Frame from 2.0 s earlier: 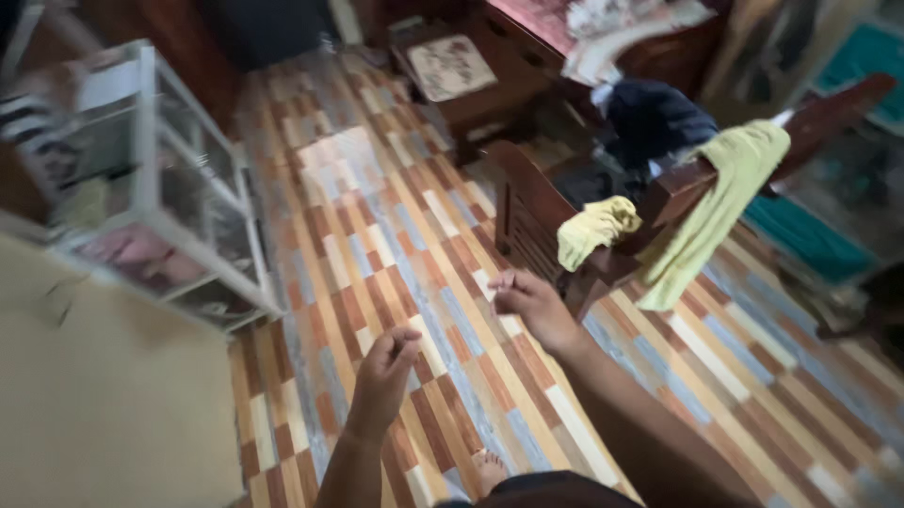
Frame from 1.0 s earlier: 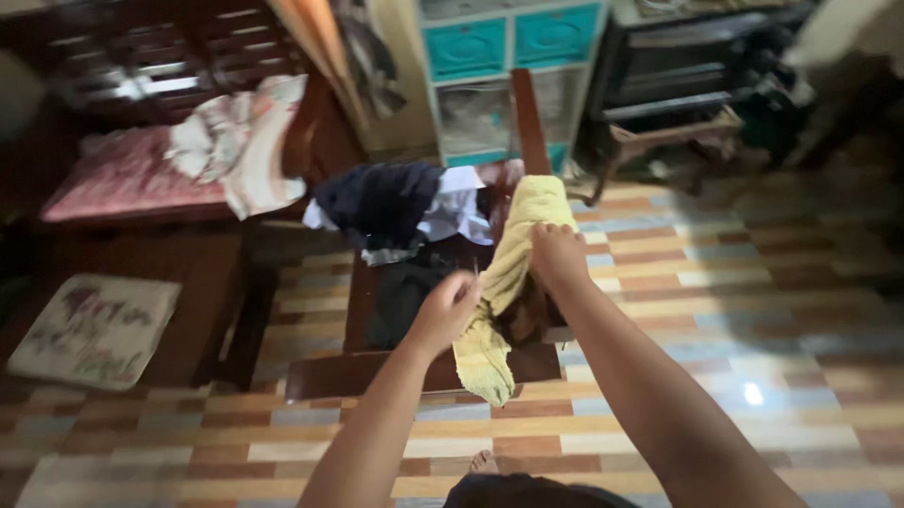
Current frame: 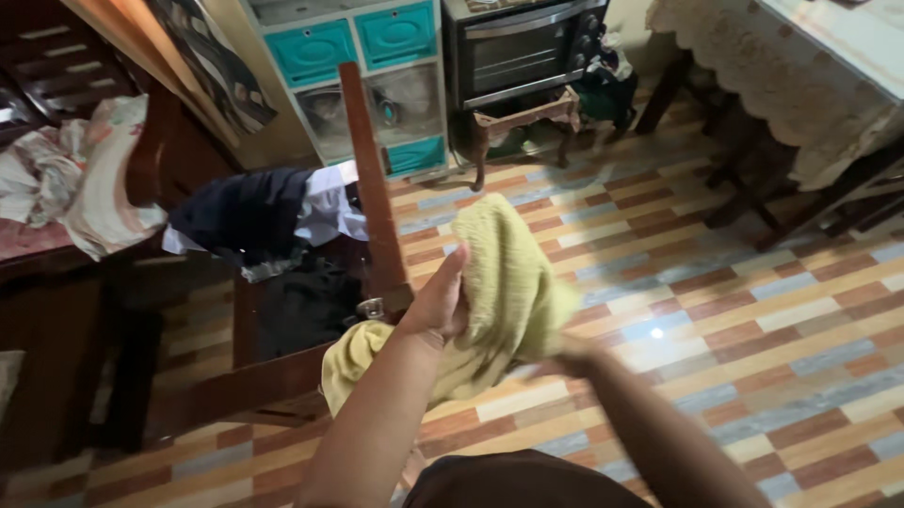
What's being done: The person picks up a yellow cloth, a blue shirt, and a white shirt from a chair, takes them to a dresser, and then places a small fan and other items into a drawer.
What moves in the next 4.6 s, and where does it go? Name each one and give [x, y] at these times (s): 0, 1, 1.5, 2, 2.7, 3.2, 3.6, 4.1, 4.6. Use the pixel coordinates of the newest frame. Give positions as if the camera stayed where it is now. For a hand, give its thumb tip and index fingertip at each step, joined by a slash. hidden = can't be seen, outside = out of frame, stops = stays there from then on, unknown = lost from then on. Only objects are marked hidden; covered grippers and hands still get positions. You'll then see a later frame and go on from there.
yellow towel: [487, 303] [543, 296] [517, 307] [616, 283] [676, 314] [659, 216] [668, 133] [712, 71] [674, 32]
left hand: [459, 245]/[504, 240] [499, 227]/[521, 221] [486, 257]/[506, 225] [510, 243]/[516, 231] [542, 199]/[556, 194] [561, 105]/[559, 112] [717, 79]/[718, 92] [736, 17]/[744, 12] outside
right hand: [529, 344]/[504, 316] [673, 278]/[658, 273] [643, 295]/[627, 291] [744, 331]/[740, 311] outside [871, 178]/[880, 179] [724, 92]/[723, 75] [746, 41]/[749, 11] [690, 17]/[693, 13]

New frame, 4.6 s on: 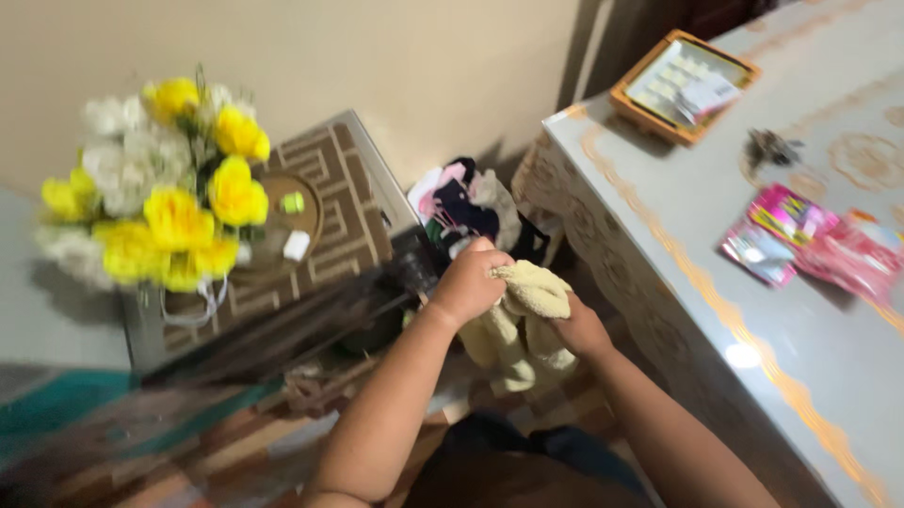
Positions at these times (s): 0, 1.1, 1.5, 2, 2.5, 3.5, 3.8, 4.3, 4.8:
yellow towel: [525, 313] [467, 178] [465, 185] [466, 218] [451, 246] [451, 237] [447, 219] [451, 129] [421, 161]
green and black backpack: [528, 243] [515, 270] [519, 271] [520, 266] [445, 127] [445, 180] [452, 195] [419, 87] [419, 87]
left hand: [500, 279]/[513, 266] [470, 191]/[463, 188] [466, 200]/[461, 198] [451, 241]/[452, 237] [433, 279]/[437, 276] [446, 263]/[447, 260] [451, 240]/[451, 238] [436, 106]/[426, 93] [407, 253]/[397, 246]
right hand: [541, 314]/[549, 287] [505, 288]/[518, 279] [494, 303]/[502, 295] [539, 289]/[553, 287] [403, 125]/[408, 118] [449, 213]/[438, 177] [454, 230]/[443, 208] [458, 151]/[447, 141] [377, 194]/[371, 189]

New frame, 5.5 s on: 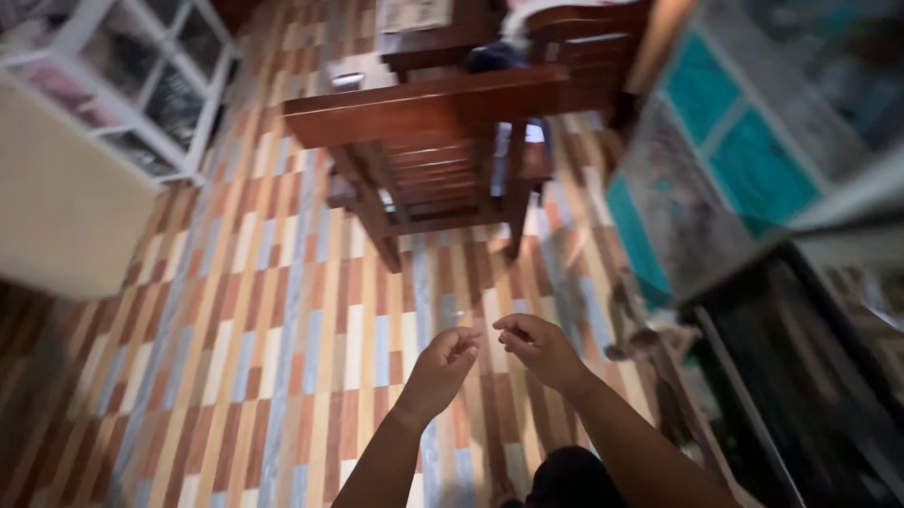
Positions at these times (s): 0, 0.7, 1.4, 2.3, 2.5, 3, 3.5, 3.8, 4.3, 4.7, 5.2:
black shoulder bag: hidden [405, 131] [405, 131] [405, 131] [405, 131] outside outside [394, 47] [393, 70] [407, 109] [405, 113]
left hand: [475, 350]/[480, 334] [252, 236]/[253, 229] [168, 85]/[176, 85] [346, 39]/[355, 45] [357, 42]/[364, 51] [355, 97]/[391, 98] [391, 108]/[393, 120] [406, 58]/[419, 71] [374, 92]/[372, 101] [376, 85]/[383, 93] [406, 75]/[415, 83]
right hand: [503, 336]/[498, 327] [254, 202]/[250, 204] [177, 55]/[173, 53] [380, 172]/[391, 187] [380, 158]/[385, 167] outside outside outside [403, 20]/[413, 19] [433, 103]/[448, 116] [481, 67]/[507, 88]

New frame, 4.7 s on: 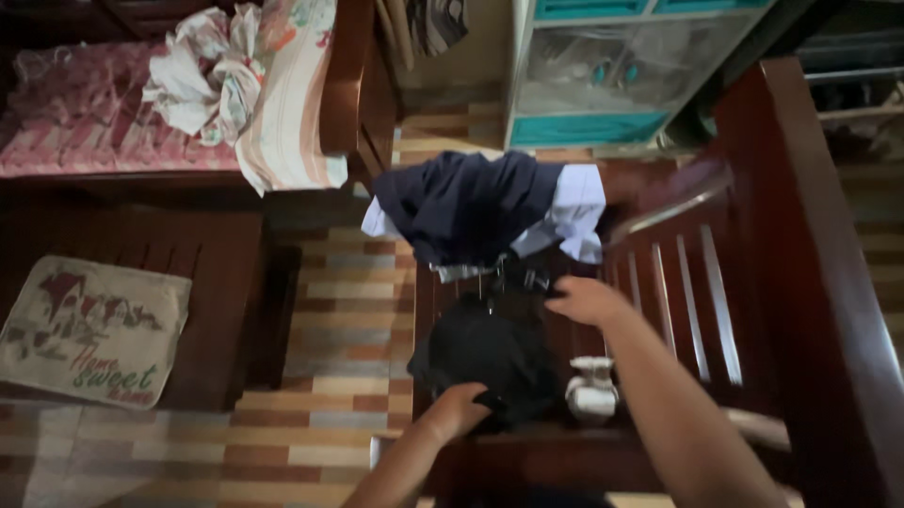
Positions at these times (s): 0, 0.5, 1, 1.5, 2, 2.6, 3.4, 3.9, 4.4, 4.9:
navy pleated skirt: [466, 205] [466, 205] [478, 209] [479, 226] [417, 291] [331, 434] [356, 405] [399, 481] outside outside
left hand: [491, 407]/[491, 397] [476, 349]/[470, 337] [462, 330]/[460, 323] [446, 300]/[439, 276] [262, 398]/[252, 390] [275, 420]/[281, 414] [386, 420]/[373, 407] [353, 472]/[386, 457] outside outside
right hand: [548, 305]/[558, 287] [437, 229]/[482, 200] [556, 215]/[545, 209] [481, 304]/[479, 294] [404, 412]/[366, 409] [357, 410]/[365, 397] [407, 349]/[407, 357] outside/[482, 461] outside outside

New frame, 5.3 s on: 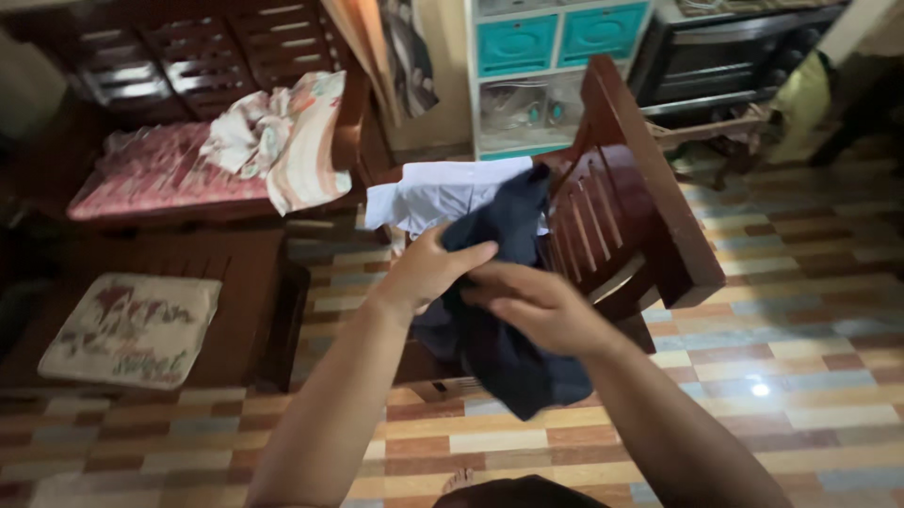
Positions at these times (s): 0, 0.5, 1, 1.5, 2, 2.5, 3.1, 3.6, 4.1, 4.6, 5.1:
navy pleated skirt: [506, 303] [618, 343] outside outside outside outside outside outside outside hidden hidden
left hand: [490, 246]/[494, 233] [674, 286]/[707, 259] outside outside outside outside outside outside outside outside outside
right hand: [511, 302]/[499, 265] [695, 353]/[713, 311] outside outside outside outside outside outside outside [902, 69]/[890, 66] [902, 229]/[901, 238]

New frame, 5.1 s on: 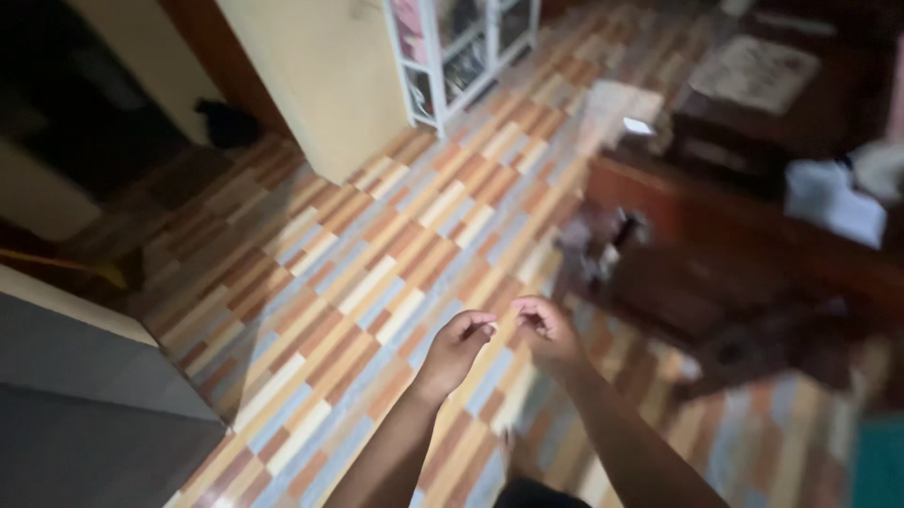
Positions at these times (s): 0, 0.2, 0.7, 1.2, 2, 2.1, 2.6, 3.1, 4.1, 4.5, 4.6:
left hand: [490, 329]/[495, 319] [450, 248]/[454, 241] [431, 114]/[437, 113] [528, 23]/[532, 25] [668, 1]/[672, 8] [684, 2]/[687, 11] [738, 44]/[739, 53] [754, 127]/[750, 135] [740, 170]/[733, 177] [754, 223]/[746, 230] [733, 237]/[725, 244]
right hand: [519, 322]/[514, 305] [472, 244]/[466, 232] [451, 111]/[450, 105] [557, 42]/[557, 36] [697, 9]/[700, 11] [710, 10]/[712, 12] [737, 75]/[741, 78] [655, 189]/[645, 198] [656, 218]/[616, 229] [654, 216]/[628, 223] [649, 219]/[636, 218]

